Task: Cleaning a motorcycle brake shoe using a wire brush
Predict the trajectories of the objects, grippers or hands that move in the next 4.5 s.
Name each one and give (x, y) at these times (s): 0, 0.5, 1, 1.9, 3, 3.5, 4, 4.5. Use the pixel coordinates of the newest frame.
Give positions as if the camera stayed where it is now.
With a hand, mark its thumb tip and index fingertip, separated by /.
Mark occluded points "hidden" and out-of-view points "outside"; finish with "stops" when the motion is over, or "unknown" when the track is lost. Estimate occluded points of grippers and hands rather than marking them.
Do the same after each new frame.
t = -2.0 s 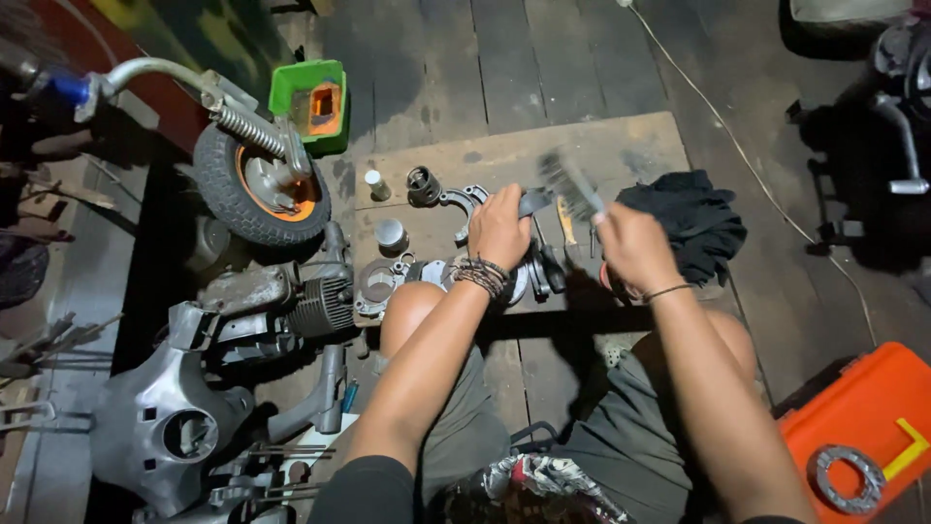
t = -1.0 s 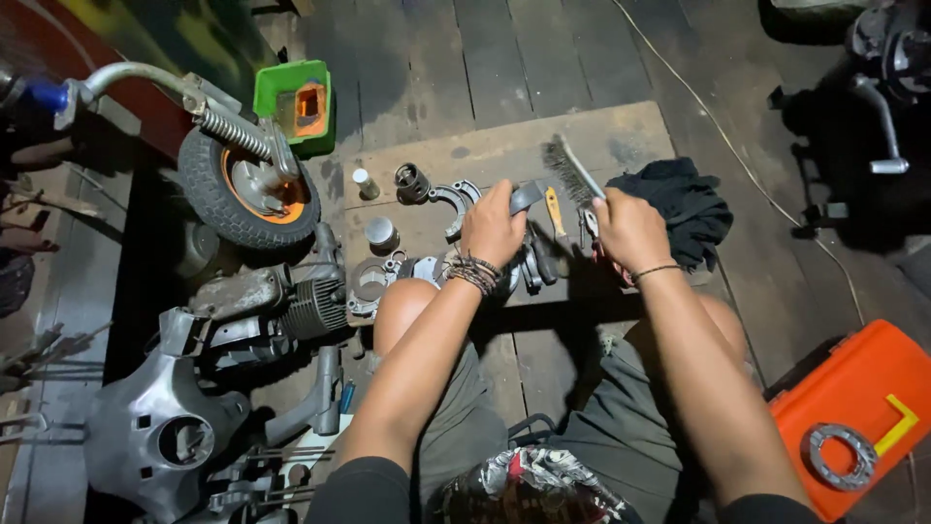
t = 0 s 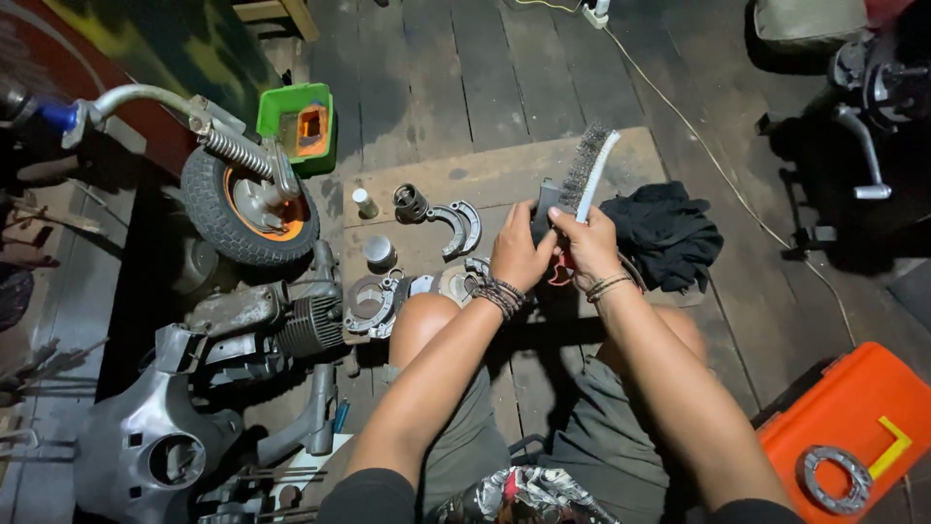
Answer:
curved brake shoe with dark lining: (543, 213) (545, 216) (506, 208) (513, 222) (556, 214) (548, 205) (526, 194) (533, 210)
wire brush: (589, 178) (584, 174) (529, 187) (543, 215) (595, 201) (601, 181) (597, 164) (600, 181)
left hand: (552, 234)/(538, 205) (548, 225)/(536, 211) (499, 203)/(504, 207) (528, 236)/(525, 228) (564, 220)/(562, 194) (559, 213)/(554, 189) (536, 216)/(524, 186) (545, 233)/(528, 190)
right hand: (550, 211)/(562, 218) (567, 207)/(562, 210) (550, 213)/(551, 194) (573, 237)/(575, 225) (617, 222)/(613, 201) (624, 197)/(629, 185) (613, 192)/(618, 186) (624, 211)/(626, 196)

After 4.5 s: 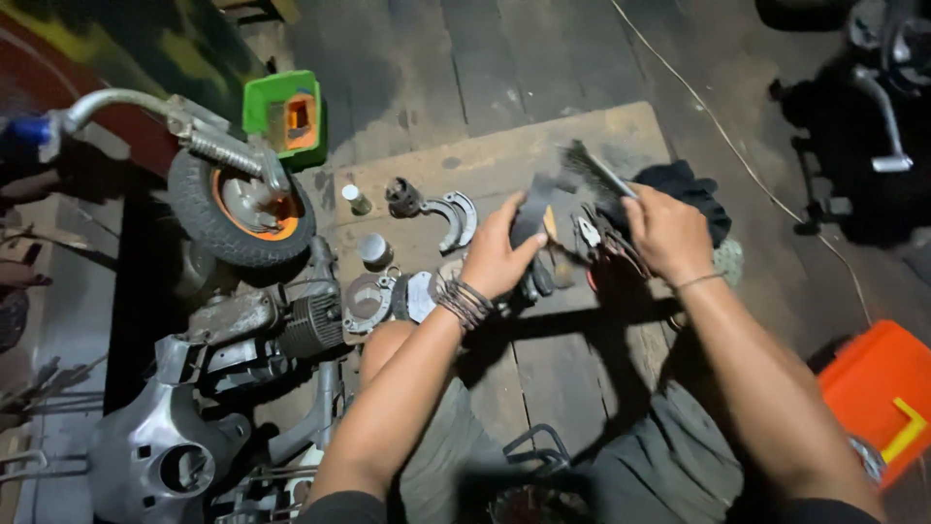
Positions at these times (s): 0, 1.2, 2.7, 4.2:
curved brake shoe with dark lining: (531, 213) (554, 214) (564, 206) (578, 212)
wire brush: (602, 175) (590, 208) (622, 171) (630, 184)
left hand: (545, 237)/(525, 191) (560, 229)/(552, 200) (563, 236)/(553, 213) (561, 237)/(568, 211)
right hand: (628, 206)/(631, 189) (613, 225)/(605, 206) (648, 199)/(649, 184) (649, 204)/(641, 194)

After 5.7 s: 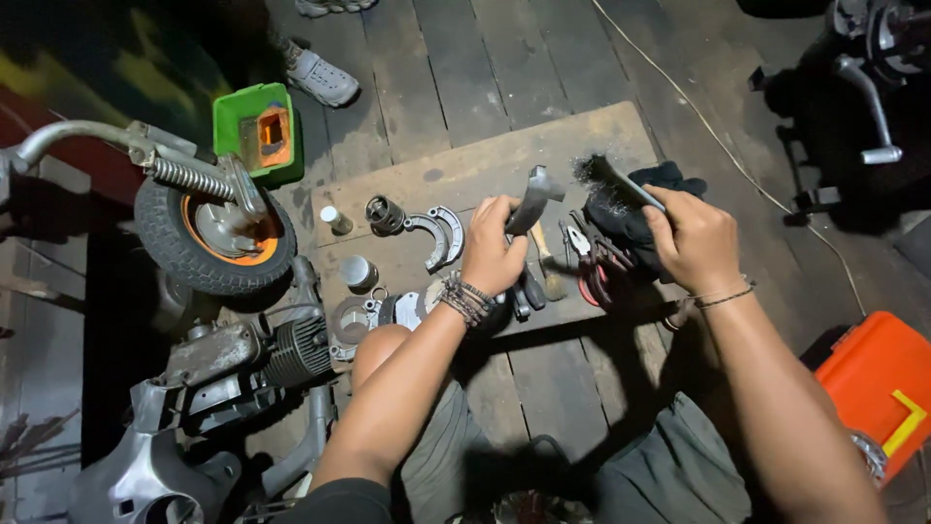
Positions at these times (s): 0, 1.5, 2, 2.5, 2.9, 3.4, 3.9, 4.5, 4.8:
wire brush: (623, 183) (561, 249) (574, 254) (613, 225) (554, 210) (531, 210) (543, 191) (583, 160) (572, 172)
left hand: (513, 239)/(522, 220) (526, 203)/(529, 200) (528, 208)/(528, 199) (518, 210)/(520, 204) (555, 236)/(546, 239) (556, 209)/(550, 220) (554, 206)/(540, 201) (546, 219)/(535, 200) (546, 229)/(535, 206)
right hand: (648, 208)/(646, 190) (587, 256)/(591, 228) (600, 262)/(606, 217) (638, 244)/(650, 199) (589, 236)/(593, 192) (569, 242)/(581, 187) (584, 222)/(592, 200) (625, 202)/(617, 207) (606, 213)/(609, 223)

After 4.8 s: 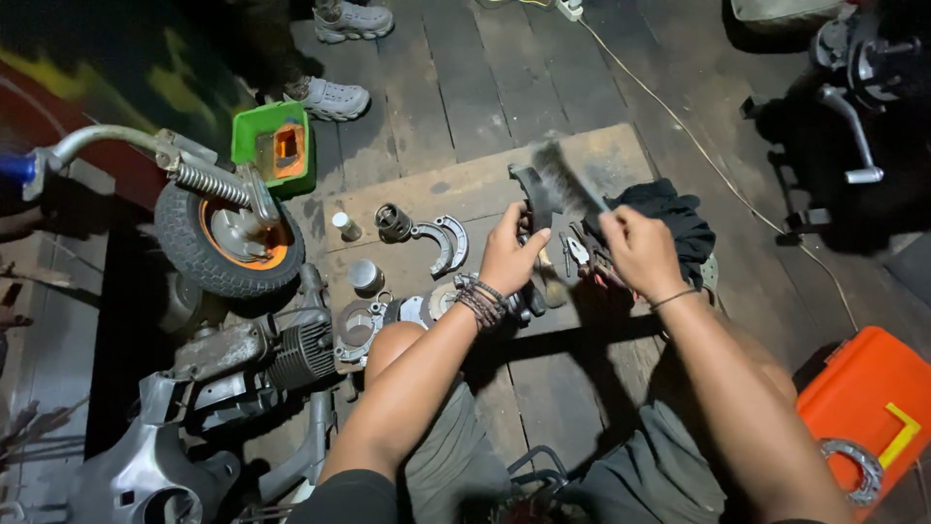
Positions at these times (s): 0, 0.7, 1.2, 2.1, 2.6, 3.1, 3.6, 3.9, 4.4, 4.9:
curved brake shoe with dark lining: (535, 201) (537, 202) (543, 205) (543, 202) (542, 205) (528, 204) (532, 202) (532, 203) (532, 204) (533, 223)
wire brush: (573, 180) (580, 181) (581, 187) (578, 193) (576, 192) (564, 197) (567, 194) (567, 193) (569, 195) (557, 203)
right hand: (604, 219)/(607, 230) (614, 224)/(623, 219) (612, 226)/(617, 215) (610, 229)/(615, 218) (611, 228)/(615, 219) (599, 232)/(603, 220) (604, 231)/(608, 220) (602, 230)/(607, 220) (604, 231)/(608, 220) (595, 236)/(602, 223)

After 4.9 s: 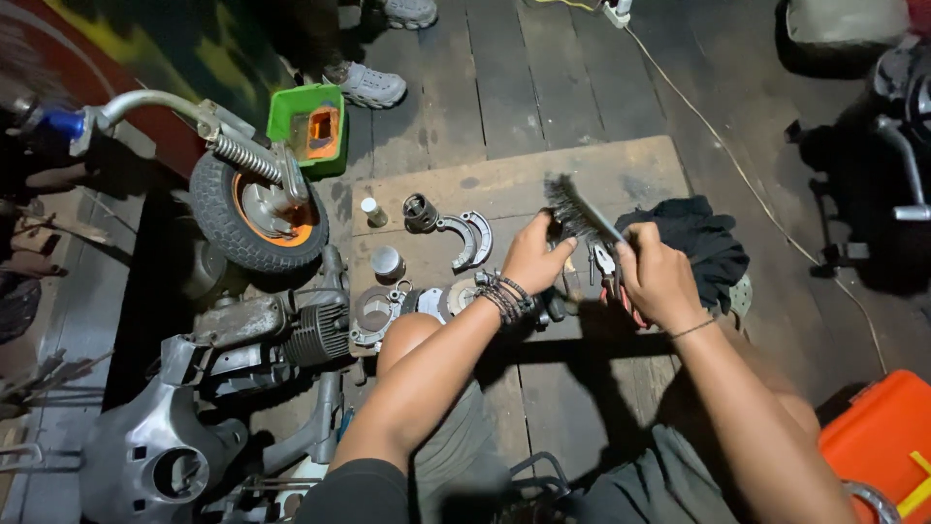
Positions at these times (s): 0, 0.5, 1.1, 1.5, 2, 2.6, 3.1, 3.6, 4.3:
curved brake shoe with dark lining: (560, 229) (562, 217) (561, 214) (559, 221) (557, 227) (559, 226) (554, 221) (541, 222) (556, 234)
wire brush: (586, 211) (605, 209) (650, 171) (639, 180) (632, 180) (572, 242) (576, 246) (606, 225) (586, 229)
left hand: (571, 242)/(562, 222) (566, 244)/(562, 220) (565, 248)/(564, 224) (536, 227)/(555, 216) (542, 234)/(555, 228) (544, 240)/(555, 233) (541, 225)/(538, 217) (535, 217)/(541, 219) (552, 231)/(560, 220)
right hand: (622, 249)/(631, 236) (626, 242)/(631, 239) (666, 214)/(672, 229) (656, 219)/(668, 232) (649, 221)/(654, 211) (600, 256)/(600, 232) (608, 260)/(605, 236) (633, 245)/(628, 225) (618, 254)/(608, 236)

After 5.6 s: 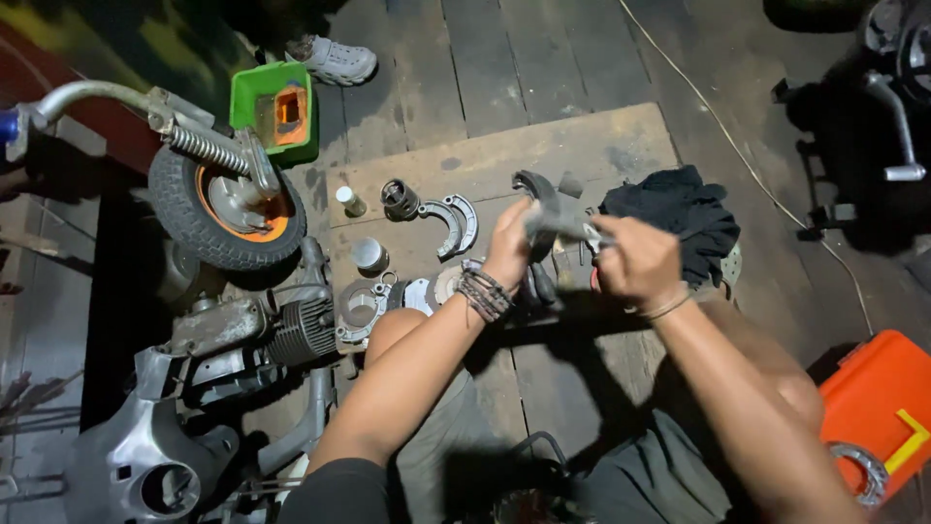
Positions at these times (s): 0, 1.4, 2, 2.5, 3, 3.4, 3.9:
curved brake shoe with dark lining: (544, 208) (546, 211) (520, 208) (516, 202) (533, 207) (547, 218) (558, 232)
wire brush: (570, 227) (555, 249) (581, 213) (598, 198) (611, 195) (630, 189) (647, 188)
left hand: (527, 209)/(534, 208) (545, 200)/(545, 197) (511, 193)/(527, 204) (506, 188)/(518, 191) (524, 204)/(537, 202) (533, 214)/(552, 224) (554, 225)/(562, 221)
right hand: (607, 245)/(596, 226) (590, 252)/(580, 229) (618, 232)/(614, 214) (628, 218)/(625, 196) (647, 221)/(638, 200) (657, 212)/(650, 192) (673, 214)/(667, 197)

